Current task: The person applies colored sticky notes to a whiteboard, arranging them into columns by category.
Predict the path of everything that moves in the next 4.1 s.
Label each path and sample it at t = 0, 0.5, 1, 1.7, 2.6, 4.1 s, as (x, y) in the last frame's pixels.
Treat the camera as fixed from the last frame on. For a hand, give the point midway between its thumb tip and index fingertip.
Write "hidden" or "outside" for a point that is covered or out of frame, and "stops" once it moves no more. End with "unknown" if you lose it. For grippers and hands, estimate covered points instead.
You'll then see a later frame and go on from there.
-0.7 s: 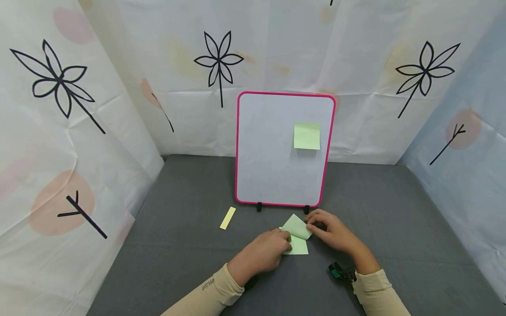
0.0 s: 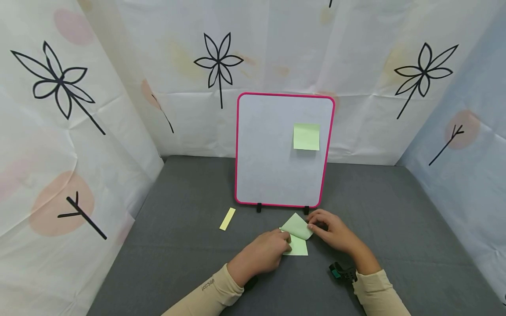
green square sticky note: (297, 226) (297, 226) (299, 225) (301, 222) (305, 219) (309, 168)
right hand: (308, 229) (309, 229) (310, 228) (312, 226) (317, 224) (323, 172)

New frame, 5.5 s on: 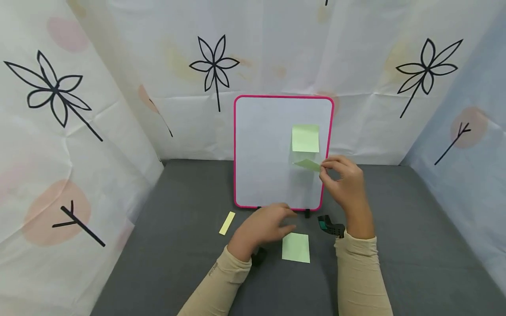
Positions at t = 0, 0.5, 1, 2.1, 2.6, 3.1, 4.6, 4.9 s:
green square sticky note: (309, 165) (306, 163) (303, 168) (300, 173) (299, 174) (298, 173) (300, 173) (303, 173)
left hand: (294, 226) (288, 186) (288, 182) (292, 186) (292, 188) unknown
right hand: (322, 169) (320, 167) (314, 178) (301, 175) (295, 172) (294, 172) (307, 171) (320, 169)

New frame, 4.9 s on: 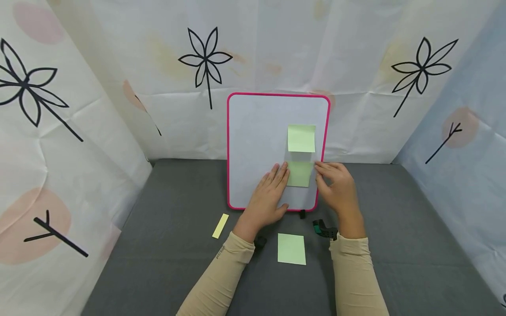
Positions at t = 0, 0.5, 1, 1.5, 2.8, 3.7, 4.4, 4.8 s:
right hand: (316, 169) (300, 173) (316, 170) (313, 171) (311, 172) (309, 174) (302, 176) (297, 179)

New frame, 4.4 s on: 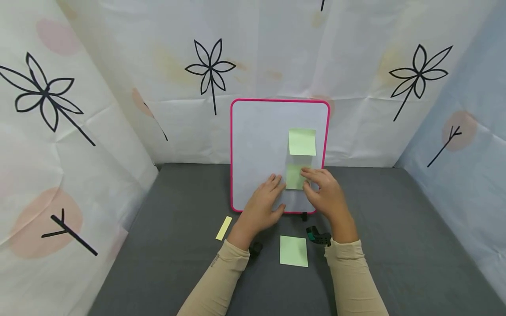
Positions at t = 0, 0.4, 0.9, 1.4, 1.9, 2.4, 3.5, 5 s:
left hand: (284, 196) (276, 204) (260, 208) (243, 214) (224, 213) (216, 220) (221, 227) (221, 232)
right hand: (303, 178) (298, 181) (289, 184) (279, 188) (265, 195) (231, 210) (225, 230) (226, 233)

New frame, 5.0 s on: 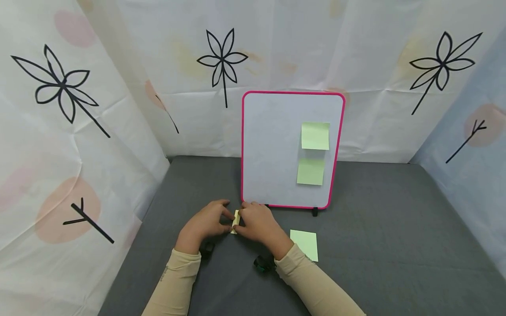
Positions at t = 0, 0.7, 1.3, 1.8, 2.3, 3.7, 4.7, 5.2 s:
right hand: (236, 227) (235, 227) (235, 227) (236, 227) (236, 226) (232, 217) (230, 218) (234, 215)

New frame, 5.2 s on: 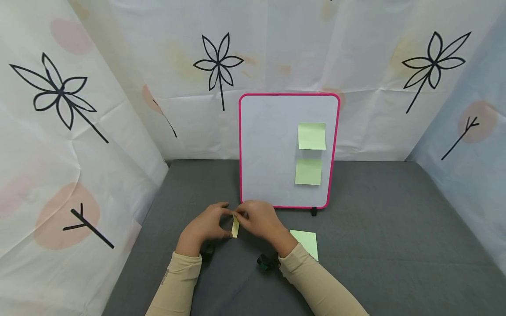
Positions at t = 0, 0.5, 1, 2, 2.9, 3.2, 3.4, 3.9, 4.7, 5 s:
narrow yellow sticky note: (236, 219) (238, 213) (239, 211) (247, 198) (252, 183) (257, 169) (260, 157) (268, 136) (270, 126) (270, 129)
left hand: (231, 227) (231, 226) (232, 226) (231, 226) (230, 220) (230, 212) (230, 205) (230, 199) (234, 196) (239, 197)
right hand: (233, 216) (238, 209) (239, 207) (248, 196) (256, 183) (261, 169) (265, 158) (273, 137) (274, 129) (273, 135)

